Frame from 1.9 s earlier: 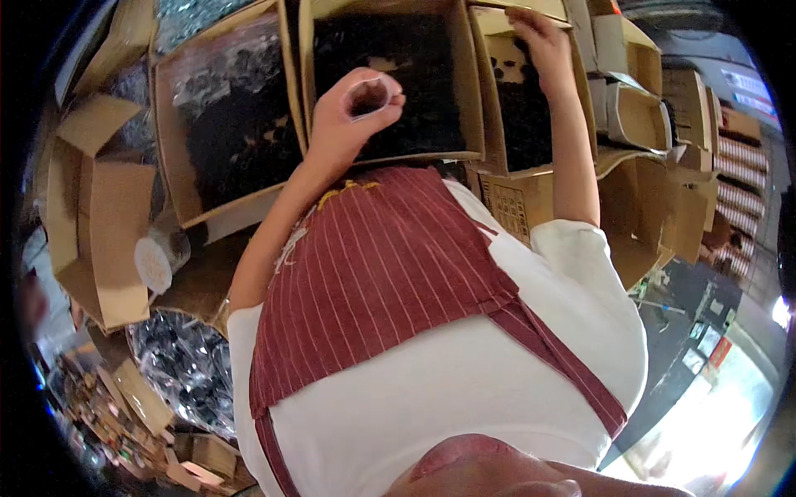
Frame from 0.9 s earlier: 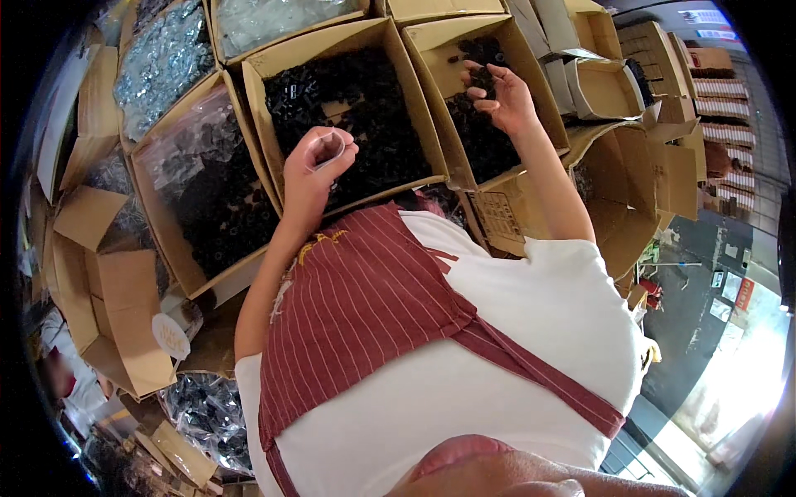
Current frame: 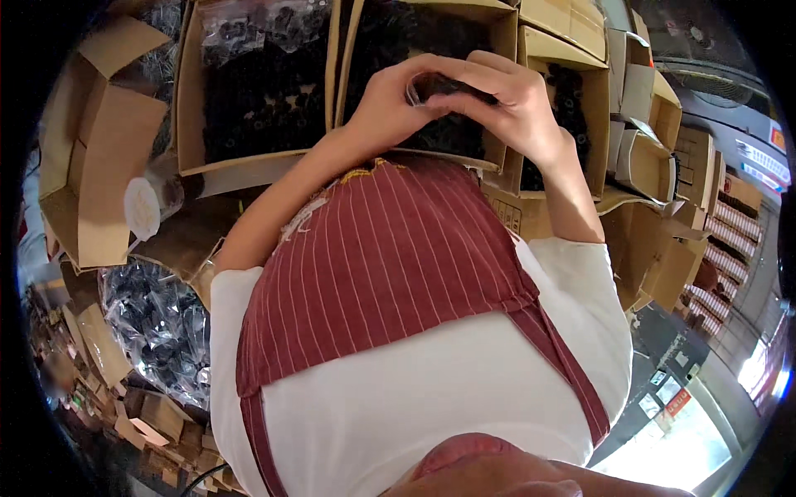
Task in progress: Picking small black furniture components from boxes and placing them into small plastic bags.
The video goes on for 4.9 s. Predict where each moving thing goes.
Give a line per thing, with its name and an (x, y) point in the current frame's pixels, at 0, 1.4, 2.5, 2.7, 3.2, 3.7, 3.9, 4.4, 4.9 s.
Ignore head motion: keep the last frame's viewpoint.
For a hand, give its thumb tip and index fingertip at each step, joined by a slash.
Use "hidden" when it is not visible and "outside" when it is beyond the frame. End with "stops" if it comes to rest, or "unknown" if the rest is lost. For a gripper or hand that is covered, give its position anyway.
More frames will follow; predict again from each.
small clear zip bag: (425, 89) (429, 90) (431, 90) (423, 92) (413, 100) (421, 102) (426, 125) (489, 196) hidden
left hand: (448, 107)/(451, 70) (446, 115)/(453, 72) (455, 119)/(460, 82) (447, 114)/(451, 76) (436, 114)/(446, 80) (410, 76)/(412, 72) (424, 101)/(425, 95) outside outside
right hand: (444, 104)/(436, 63) (451, 95)/(417, 53) (482, 44)/(453, 34) (465, 101)/(433, 80) (453, 96)/(437, 81) (439, 99)/(451, 74) (439, 118)/(447, 104) (508, 218)/(517, 210) (513, 179)/(528, 143)

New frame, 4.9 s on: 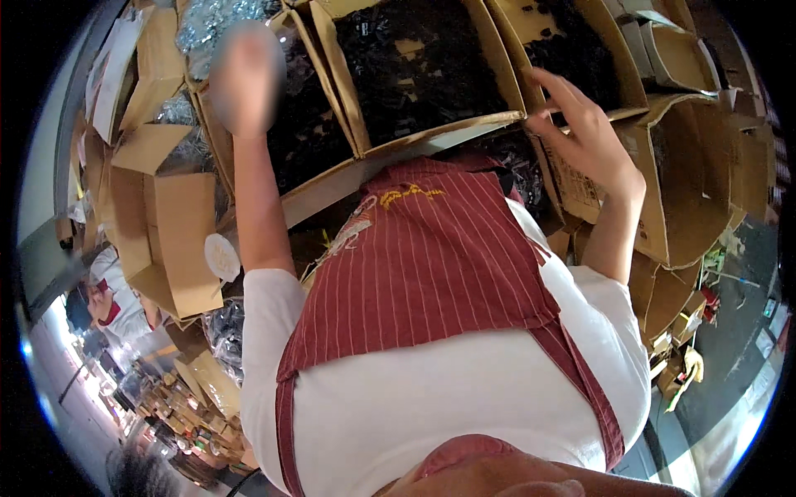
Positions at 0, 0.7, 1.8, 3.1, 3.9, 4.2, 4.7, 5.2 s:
small clear zip bag: hidden (349, 64) (369, 59) (394, 72) stops
handful of black plastic components: hidden hidden hidden (427, 43) (410, 57) (413, 48) (415, 35) hidden
left hand: (266, 40)/(258, 36) (359, 77)/(345, 45) (396, 59)/(391, 48) (418, 72)/(403, 48) (417, 75)/(407, 45) (416, 70)/(402, 47) (418, 72)/(405, 45) (420, 71)/(406, 41)
right hand: (533, 118)/(527, 76) (402, 88)/(357, 86) (451, 110)/(432, 84) (418, 18)/(391, 44) (396, 77)/(366, 58) (399, 74)/(386, 43) (389, 57)/(385, 49) (378, 49)/(371, 56)

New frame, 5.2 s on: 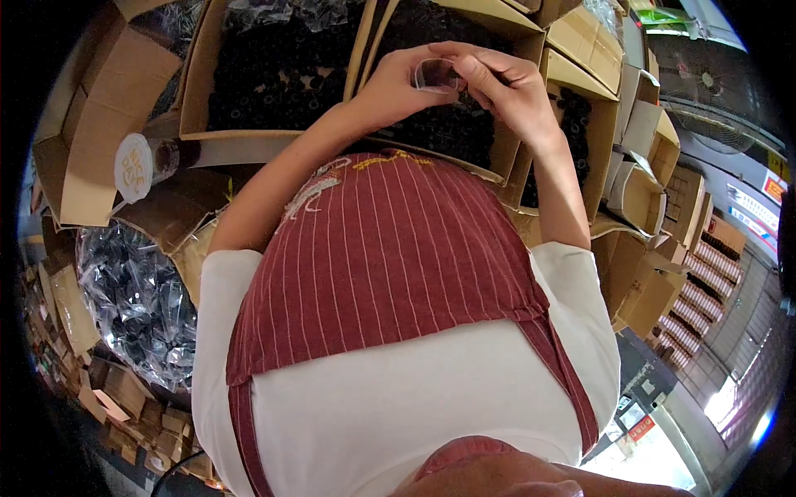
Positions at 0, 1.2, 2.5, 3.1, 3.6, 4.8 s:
small clear zip bag: (435, 76) (428, 76) (430, 70) (435, 76) (429, 72) (411, 69)
left hand: (453, 94)/(462, 61) (447, 91)/(452, 72) (450, 89)/(451, 65) (456, 96)/(452, 74) (450, 93)/(455, 75) (434, 82)/(435, 72)
right hand: (462, 60)/(439, 55) (479, 73)/(460, 69) (460, 53)/(432, 36) (475, 29)/(459, 2) (541, 106)/(547, 93) (592, 120)/(583, 106)

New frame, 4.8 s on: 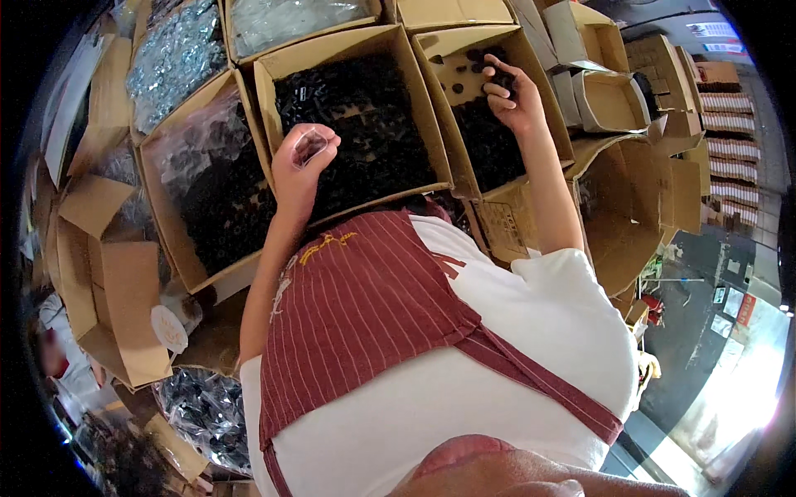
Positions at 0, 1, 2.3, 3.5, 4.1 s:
small clear zip bag: (310, 148) (333, 138) (322, 137) stops
handful of black round components: (502, 82) (360, 139) (370, 114) (369, 139) (344, 138)
left hand: (334, 145)/(330, 136) (352, 144)/(341, 121) (340, 139)/(333, 132) (349, 142)/(336, 122) (347, 141)/(336, 118)
right hand: (504, 64)/(488, 56) (331, 124)/(298, 145) (357, 93)/(337, 97) (334, 135)/(310, 125) (305, 110)/(288, 122)

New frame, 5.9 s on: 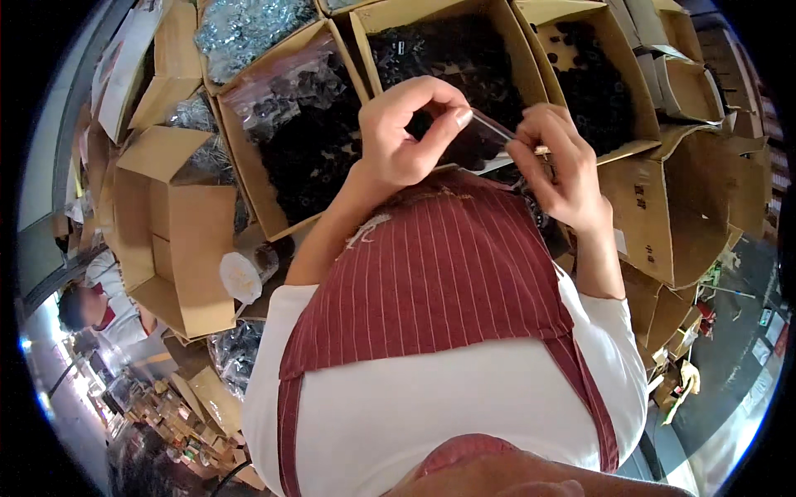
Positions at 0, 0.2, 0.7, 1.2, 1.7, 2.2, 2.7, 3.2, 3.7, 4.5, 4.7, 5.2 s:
small clear zip bag: (483, 140) (529, 151) hidden hidden hidden hidden hidden hidden hidden hidden hidden hidden
small clear zip bag: hidden hidden (305, 75) (338, 74) (358, 85) (375, 106) (384, 57) (385, 74) (366, 78) (456, 86) (459, 85) (468, 95)
left hand: (465, 114)/(469, 111) (408, 66)/(406, 67) (293, 75)/(291, 68) (330, 92)/(333, 79) (348, 74)/(340, 74) (414, 108)/(365, 99) (417, 46)/(406, 39) (368, 26)/(385, 27) (314, 20)/(347, 17) (479, 100)/(476, 78) (485, 108)/(483, 81) (483, 110)/(485, 78)
right hand: (514, 145)/(520, 138) (559, 175)/(565, 175) (552, 160)/(547, 136) (376, 75)/(371, 63) (396, 69)/(382, 57) (428, 100)/(378, 104) (449, 79)/(451, 58) (462, 116)/(453, 98) (496, 65)/(474, 73) (477, 91)/(462, 61) (465, 103)/(442, 59) (459, 126)/(431, 61)

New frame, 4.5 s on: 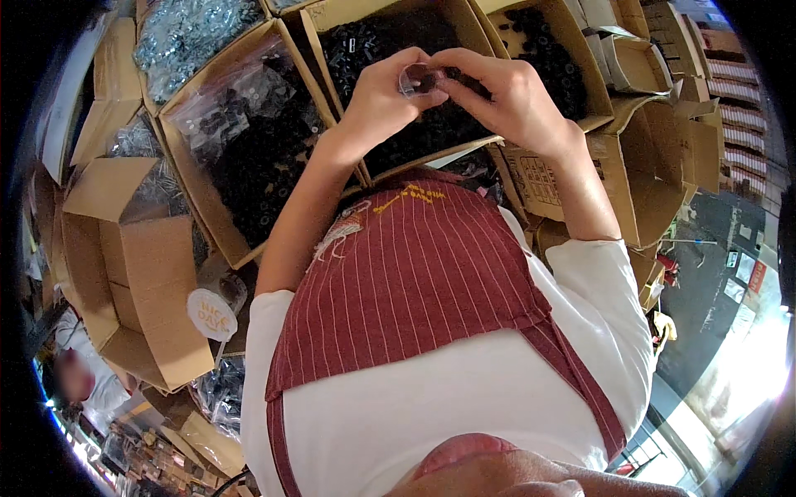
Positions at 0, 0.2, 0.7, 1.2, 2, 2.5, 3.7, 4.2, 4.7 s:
small clear zip bag: (418, 82) (422, 81) (431, 90) (436, 89) (434, 87) (376, 54) (417, 73) (399, 71) (398, 68)
left hand: (444, 95)/(439, 73) (451, 103)/(446, 76) (449, 105)/(447, 72) (453, 106)/(453, 77) (458, 99)/(447, 84) (412, 50)/(403, 47) (442, 83)/(435, 60) (431, 75)/(423, 68) (425, 68)/(416, 65)
right hand: (447, 86)/(432, 57) (440, 100)/(413, 56) (435, 123)/(400, 58) (439, 109)/(416, 34) (467, 13)/(413, 14) (427, 133)/(408, 110) (435, 71)/(418, 37) (499, 74)/(491, 49) (555, 41)/(541, 48)

